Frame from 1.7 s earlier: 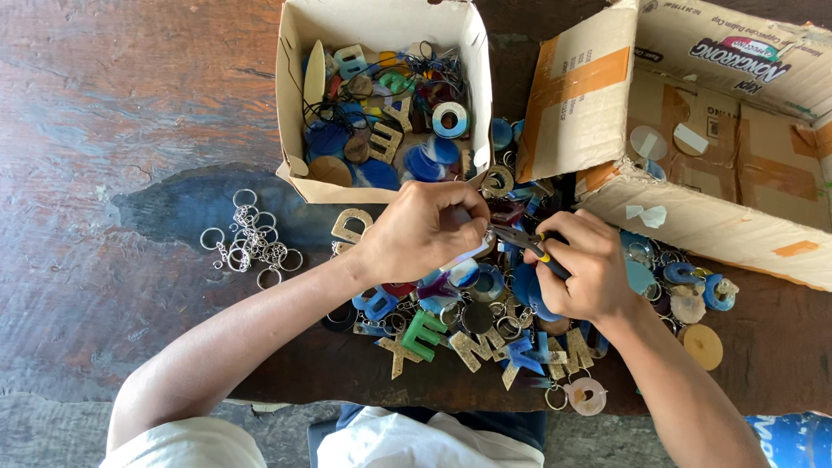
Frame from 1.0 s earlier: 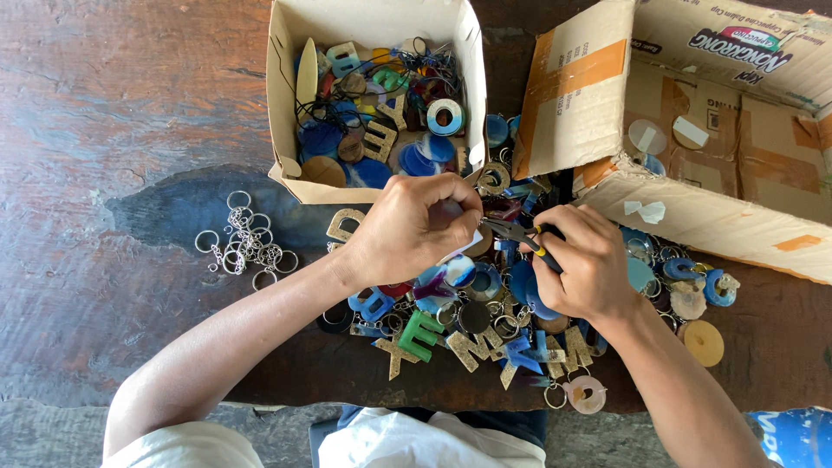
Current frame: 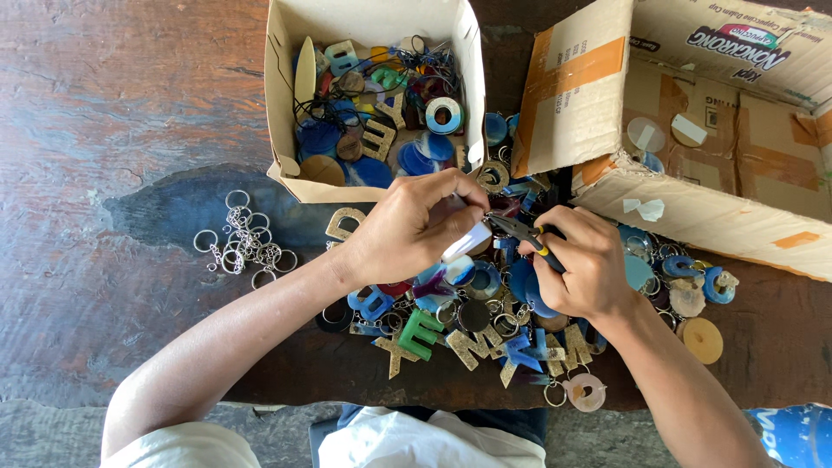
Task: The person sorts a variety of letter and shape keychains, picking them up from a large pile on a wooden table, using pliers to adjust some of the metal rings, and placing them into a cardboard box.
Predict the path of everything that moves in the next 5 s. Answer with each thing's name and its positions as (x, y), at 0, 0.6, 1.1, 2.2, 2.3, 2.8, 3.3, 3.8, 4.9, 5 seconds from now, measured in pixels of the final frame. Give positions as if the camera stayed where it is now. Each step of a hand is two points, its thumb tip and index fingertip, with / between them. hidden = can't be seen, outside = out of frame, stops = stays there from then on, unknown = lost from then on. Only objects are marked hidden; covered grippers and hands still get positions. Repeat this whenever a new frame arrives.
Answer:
black and yellow pliers: (530, 237) (530, 239) (531, 237) (529, 236) (529, 239) (525, 236) (522, 244) (521, 247) (516, 251) (516, 252)
pink square resin keychain: (465, 242) (458, 221) (459, 216) (482, 236) (481, 237) (481, 252) (486, 269) (484, 270) (481, 279) (482, 278)
left hand: (470, 215)/(488, 206) (475, 228)/(487, 207) (478, 217)/(486, 206) (477, 217)/(485, 206) (481, 219)/(485, 212) (484, 234)/(485, 229) (485, 240)/(489, 235) (484, 237)/(489, 232) (486, 257)/(488, 254) (485, 258)/(486, 255)
right hand: (538, 236)/(534, 257) (536, 245)/(527, 260) (539, 244)/(524, 261) (539, 242)/(523, 258) (537, 244)/(527, 260) (535, 242)/(516, 227) (534, 249)/(533, 264) (527, 262)/(507, 267) (526, 254)/(497, 222) (528, 256)/(501, 228)

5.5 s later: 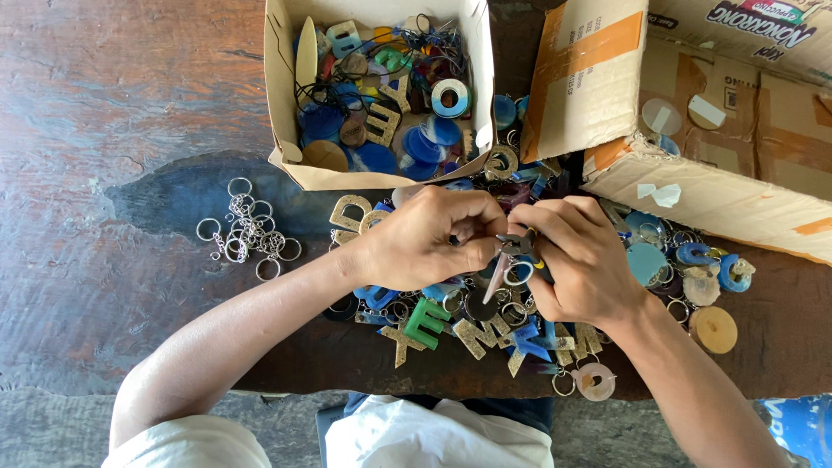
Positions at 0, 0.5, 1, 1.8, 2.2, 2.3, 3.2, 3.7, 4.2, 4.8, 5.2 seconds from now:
black and yellow pliers: (523, 244) (561, 225) (525, 245) (511, 266) (509, 270) (508, 268) (510, 268) (548, 240) (557, 221) (561, 228) (588, 217)
pink square resin keychain: (497, 274) (301, 253) (423, 307) (466, 294) (468, 298) (469, 295) (468, 289) (334, 263) (426, 224) stops
metal key ring with chain: hidden hidden hidden hidden hidden hidden hidden hidden hidden (316, 229) (517, 233)
left hand: (495, 244)/(495, 242) (309, 233)/(306, 230) (396, 285)/(403, 289) (470, 275)/(468, 279) (471, 273)/(467, 278) (472, 273)/(466, 279) (475, 269)/(472, 271) (333, 247)/(340, 240) (286, 233)/(290, 226) (335, 228)/(329, 232) (516, 228)/(527, 225)
right hand: (537, 255)/(535, 258) (555, 240)/(521, 209) (525, 235)/(498, 203) (516, 257)/(521, 253) (517, 266)/(508, 249) (515, 268)/(509, 248) (521, 260)/(511, 261) (544, 250)/(506, 213) (547, 238)/(512, 201) (521, 240)/(503, 216) (519, 265)/(510, 235)

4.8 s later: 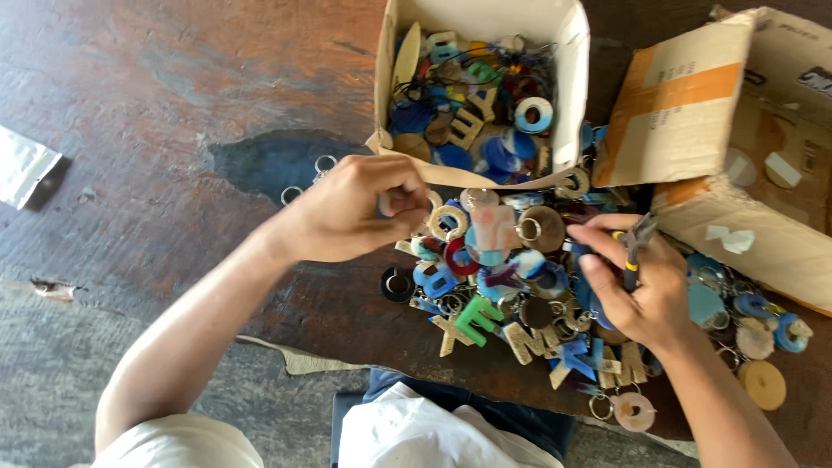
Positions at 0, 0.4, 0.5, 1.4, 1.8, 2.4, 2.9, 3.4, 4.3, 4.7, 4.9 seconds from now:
black and yellow pliers: (633, 250) (666, 242) (683, 238) (693, 236) (673, 247) (661, 246) (603, 252) (611, 261) (669, 262) (683, 259) (689, 258)
metal key ring with chain: (406, 208) (594, 245) (609, 243) (600, 249) (607, 252) (591, 242) (548, 226) (551, 232) (640, 241) (656, 240) (650, 236)
left hand: (422, 211)/(417, 213) (600, 238)/(608, 238) (617, 237)/(623, 235) (605, 241)/(622, 234) (607, 246)/(621, 245) (598, 235)/(609, 235) (600, 224)/(609, 216) (603, 226)/(618, 221) (461, 147)/(475, 100) (467, 113)/(470, 97) (463, 102)/(466, 72)
right hand: (591, 255)/(575, 230) (588, 277)/(583, 247) (595, 267)/(596, 246) (606, 255)/(607, 247) (601, 247)/(600, 240) (601, 246)/(590, 232) (601, 252)/(588, 259) (610, 255)/(592, 271) (645, 247)/(618, 233) (655, 245)/(629, 228) (657, 245)/(638, 233)

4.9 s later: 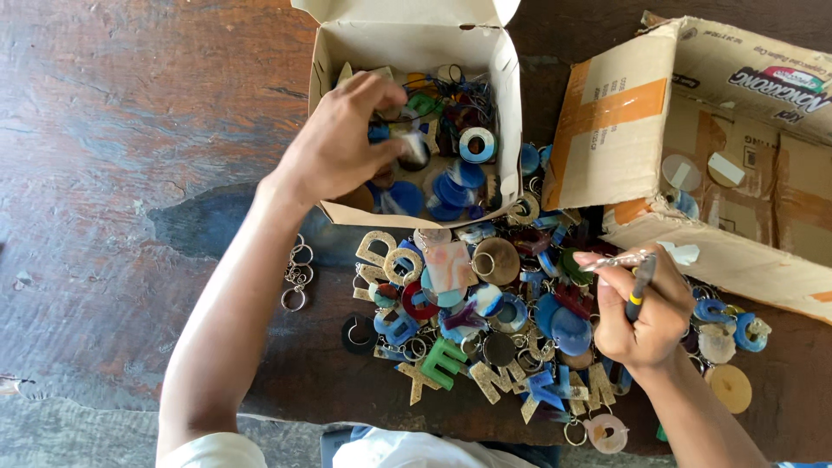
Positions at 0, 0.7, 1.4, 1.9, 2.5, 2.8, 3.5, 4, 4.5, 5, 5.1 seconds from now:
black and yellow pliers: (640, 285) (630, 283) (626, 286) (627, 285) (625, 285) (622, 284) (615, 282) (610, 282) stops
metal key ring with chain: (601, 264) (599, 263) (600, 264) (601, 263) (594, 260) (591, 260) (579, 269) stops
blue resin disc with white streak: (403, 199) (403, 199) (424, 193) (443, 150) (435, 145) (435, 151) (449, 163) stops
cream surfboard-shaped pendant: (343, 81) (343, 81) (343, 81) (343, 81) (343, 81) (343, 81) (343, 81) (343, 81) (343, 81) (343, 81) (334, 162)
blue and white resin letter: hidden hidden hidden hidden hidden hidden hidden hidden (374, 81) (376, 105) (376, 105)
left hand: (402, 148)/(401, 118) (378, 206)/(385, 180) (417, 216)/(422, 177) (428, 185)/(454, 120) (418, 177)/(450, 112) (396, 147)/(425, 88) (378, 136)/(376, 131) (360, 118)/(374, 79) (359, 59)/(376, 6) (336, 140)/(338, 140) (341, 132)/(344, 123)
right hand: (608, 272)/(589, 262) (602, 270)/(579, 259) (598, 273)/(576, 255) (602, 274)/(581, 258) (598, 270)/(573, 257) (594, 270)/(574, 257) (589, 272)/(566, 259) (584, 271)/(562, 257) stops

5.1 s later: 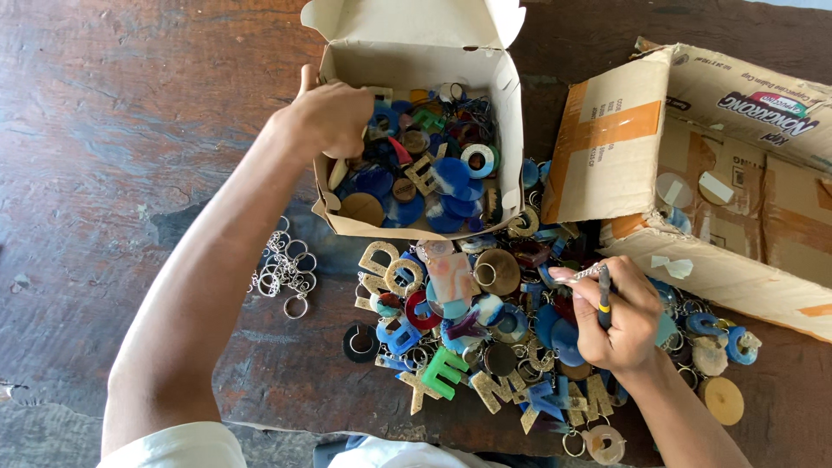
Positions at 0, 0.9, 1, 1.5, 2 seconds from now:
cream surfboard-shaped pendant: (338, 172) (410, 88) (405, 89) (391, 101) hidden
blue and white marbled disc: (372, 182) (372, 182) (372, 182) (380, 176) (403, 91)
left hand: (346, 143)/(350, 134) (408, 91)/(389, 71) (394, 79)/(379, 62) (390, 222)/(384, 143) (417, 128)/(394, 59)

